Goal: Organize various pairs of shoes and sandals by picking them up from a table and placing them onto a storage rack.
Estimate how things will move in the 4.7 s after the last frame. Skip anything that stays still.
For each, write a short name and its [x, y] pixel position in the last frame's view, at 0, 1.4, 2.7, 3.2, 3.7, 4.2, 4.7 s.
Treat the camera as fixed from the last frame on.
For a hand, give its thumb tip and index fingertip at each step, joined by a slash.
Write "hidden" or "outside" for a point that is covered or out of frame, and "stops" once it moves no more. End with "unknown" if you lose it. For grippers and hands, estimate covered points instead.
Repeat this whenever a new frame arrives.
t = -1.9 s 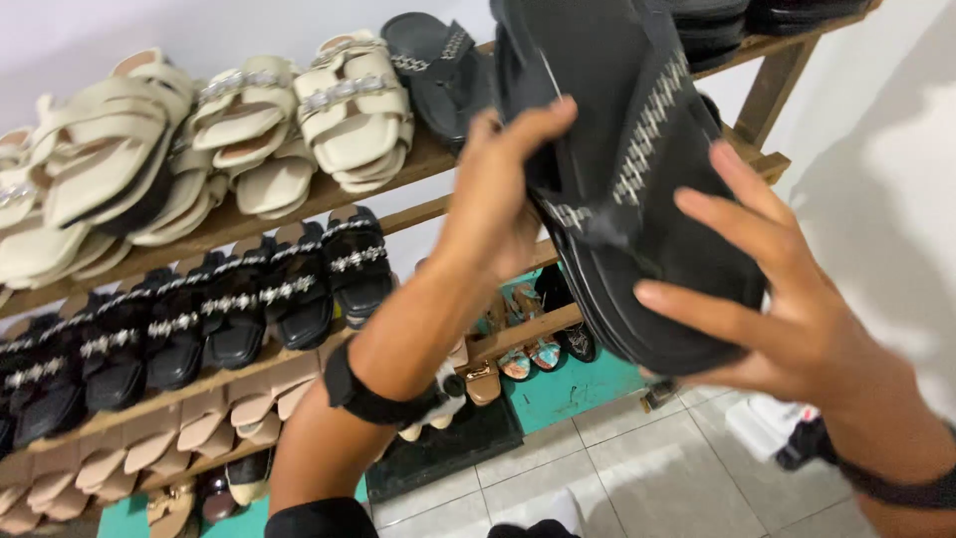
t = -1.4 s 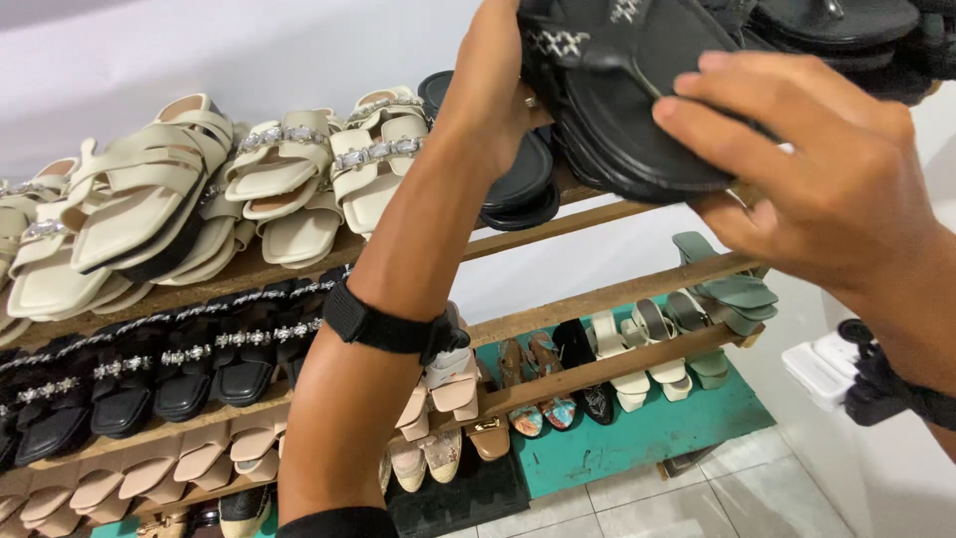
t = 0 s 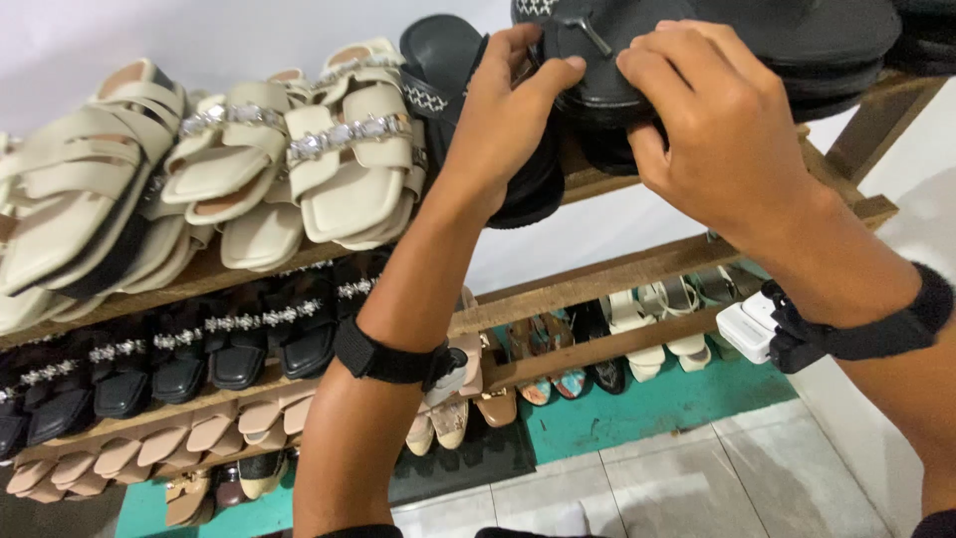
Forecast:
left hand: [570, 70]/[539, 29] [560, 64]/[531, 41] [607, 92]/[594, 51] [617, 88]/[600, 47] [601, 118]/[608, 61] [644, 144]/[599, 70] [536, 271]/[517, 236]
right hand: [649, 111]/[628, 62] [744, 67]/[770, 37] [761, 66]/[784, 27] [768, 57]/[787, 26] unknown

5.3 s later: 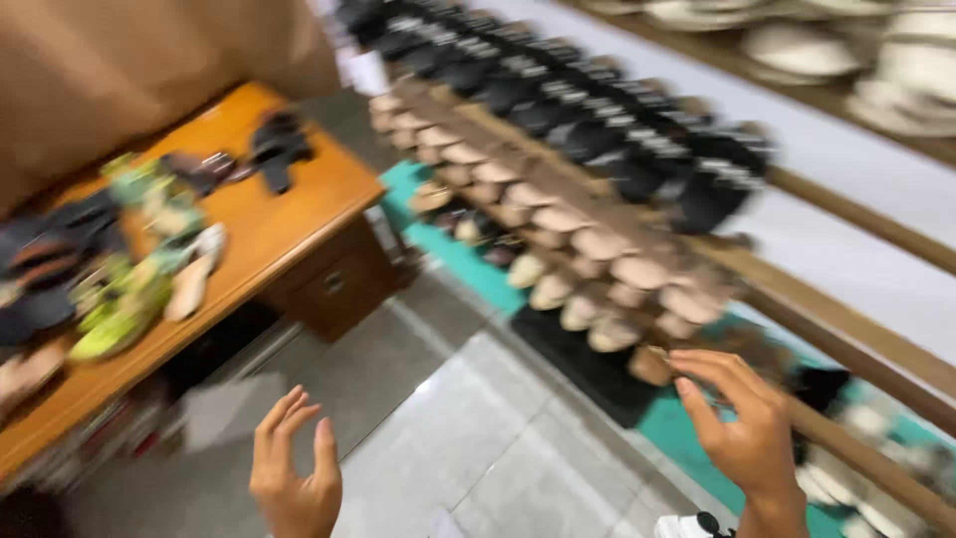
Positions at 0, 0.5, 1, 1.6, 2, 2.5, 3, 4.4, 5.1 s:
black flip-flop with white zigzag straps: hidden hidden [13, 275] [13, 275] [13, 275] [13, 275] [13, 275] [9, 316] outside
black flip-flop with studded straps: hidden hidden hidden [57, 232] [57, 232] [57, 232] [57, 232] [87, 249] outside
left hand: [329, 420]/[322, 406] outside outside outside outside outside outside outside outside
right hand: [680, 384]/[679, 364] [371, 387]/[368, 376] [147, 349]/[142, 335] [22, 321]/[19, 313] [9, 294]/[15, 290] outside outside [67, 246]/[75, 221] outside

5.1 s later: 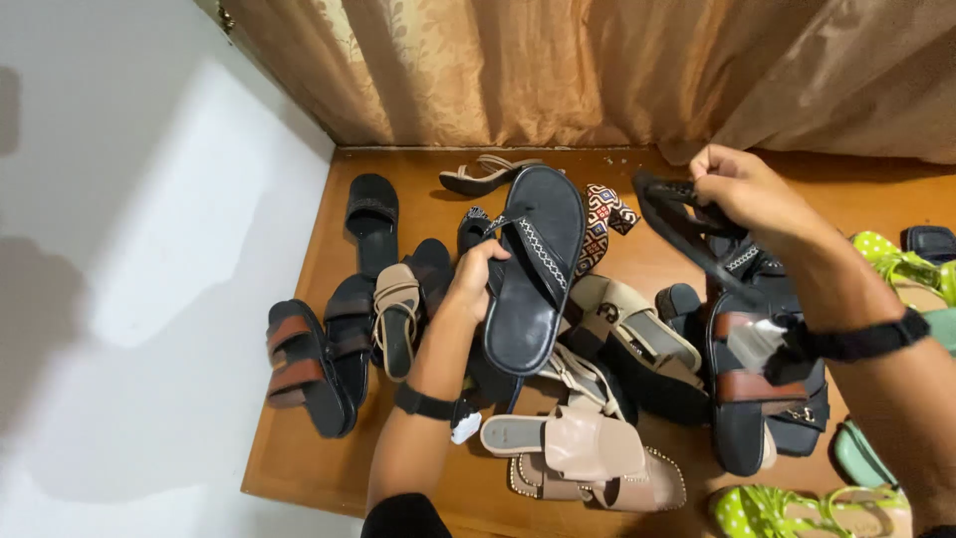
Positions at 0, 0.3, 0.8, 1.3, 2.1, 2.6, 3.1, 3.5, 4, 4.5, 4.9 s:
black flip-flop with white zigzag straps: [533, 269] [555, 365] [569, 367] [563, 364] [583, 404] outside outside outside outside outside hidden
black flip-flop with studded straps: [702, 232] [603, 304] [551, 366] [551, 351] [540, 381] [679, 502] outside outside outside outside hidden
left hand: [503, 251]/[517, 249] [526, 303]/[552, 290] [527, 354]/[533, 335] [525, 352]/[523, 328] [498, 384]/[504, 349] [647, 432]/[654, 412] outside outside outside unknown
right hand: [691, 193]/[692, 194] [623, 323]/[622, 299] [583, 395]/[591, 361] [582, 392]/[605, 337] [595, 460]/[600, 408] outside/[739, 527] outside outside outside outside unknown

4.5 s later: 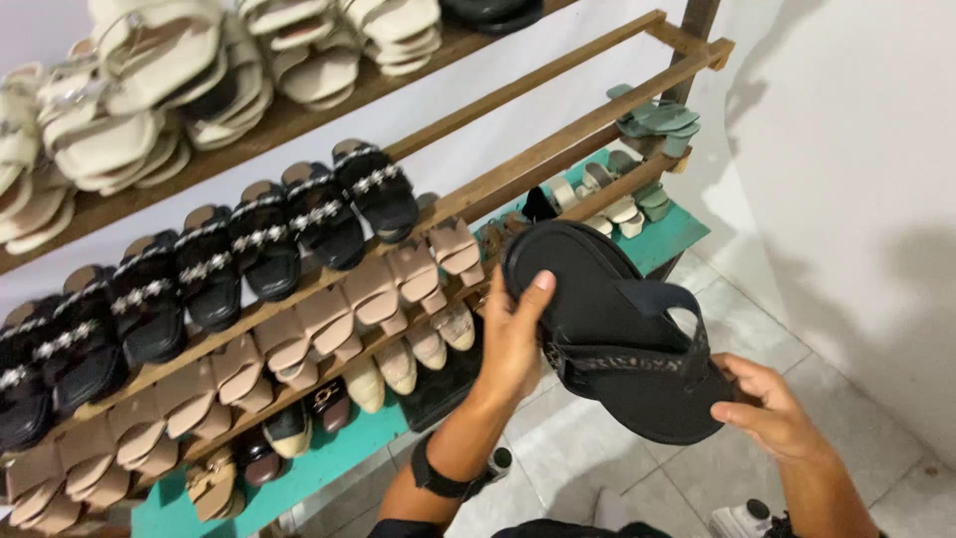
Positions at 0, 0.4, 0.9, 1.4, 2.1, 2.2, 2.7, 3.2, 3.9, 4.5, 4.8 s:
black flip-flop with white zigzag straps: [609, 335] [641, 63] outside outside outside outside outside outside outside outside outside
black flip-flop with studded straps: [620, 332] [656, 48] outside outside outside outside outside outside outside outside outside
left hand: [542, 282]/[533, 249] outside outside outside outside outside outside outside outside outside outside
right hand: [715, 413]/[693, 375] [798, 149]/[756, 115] outside outside outside outside outside outside outside outside outside

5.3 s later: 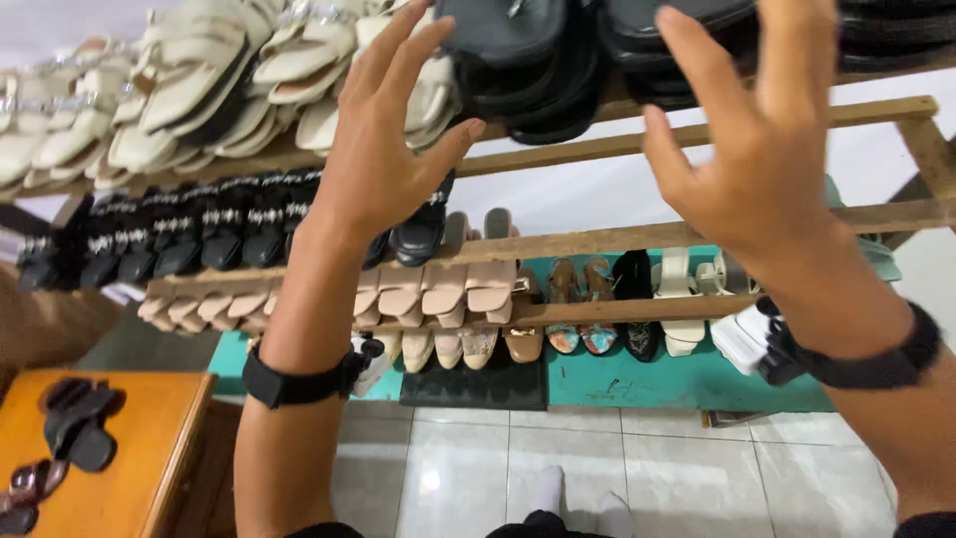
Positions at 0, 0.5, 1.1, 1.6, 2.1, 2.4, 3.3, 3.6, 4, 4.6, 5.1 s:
left hand: [474, 134]/[444, 35] outside/[188, 528] outside outside outside outside outside outside outside outside outside
right hand: [662, 115]/[673, 42] [664, 303]/[653, 303] [370, 473]/[361, 475] outside outside outside outside outside outside outside outside

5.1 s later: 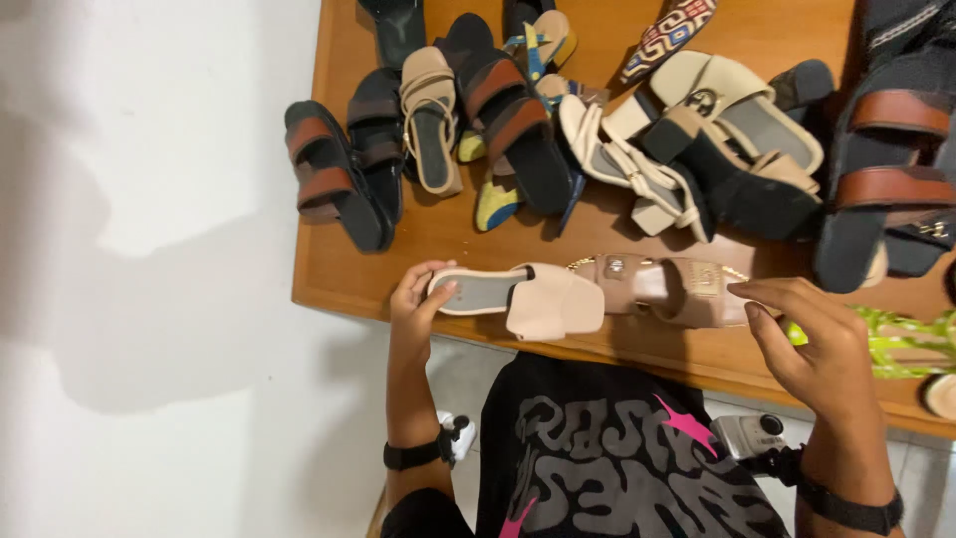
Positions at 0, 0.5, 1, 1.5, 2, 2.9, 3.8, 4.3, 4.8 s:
pale pink heeled mule: [518, 297] [499, 276] [503, 277] [525, 301] stops
black slide with two brown straps: [332, 175] [332, 175] [332, 175] [358, 177] [352, 222] [398, 199] [409, 200] stops
black slide with two dark straps: [378, 142] [378, 142] [378, 142] [378, 142] [378, 142] [434, 167] [381, 239] stops
black slide with two brown straps: [515, 127] [515, 127] [515, 127] [515, 127] [515, 127] [515, 127] [515, 127] [559, 163] [550, 192]
left hand: [452, 286]/[446, 267] [426, 282]/[429, 271] [441, 271]/[436, 263] [433, 217]/[372, 218] [397, 260]/[364, 255] [451, 261]/[407, 248] [510, 232]/[487, 214] [548, 205]/[502, 172] [490, 194]/[478, 166]
right hand: [753, 311]/[739, 289] [719, 313]/[709, 290] [726, 319]/[717, 292] [733, 320]/[731, 292] [743, 316]/[742, 288] [728, 326]/[726, 305] [718, 325]/[716, 299] [698, 330]/[699, 298] [686, 333]/[691, 300]

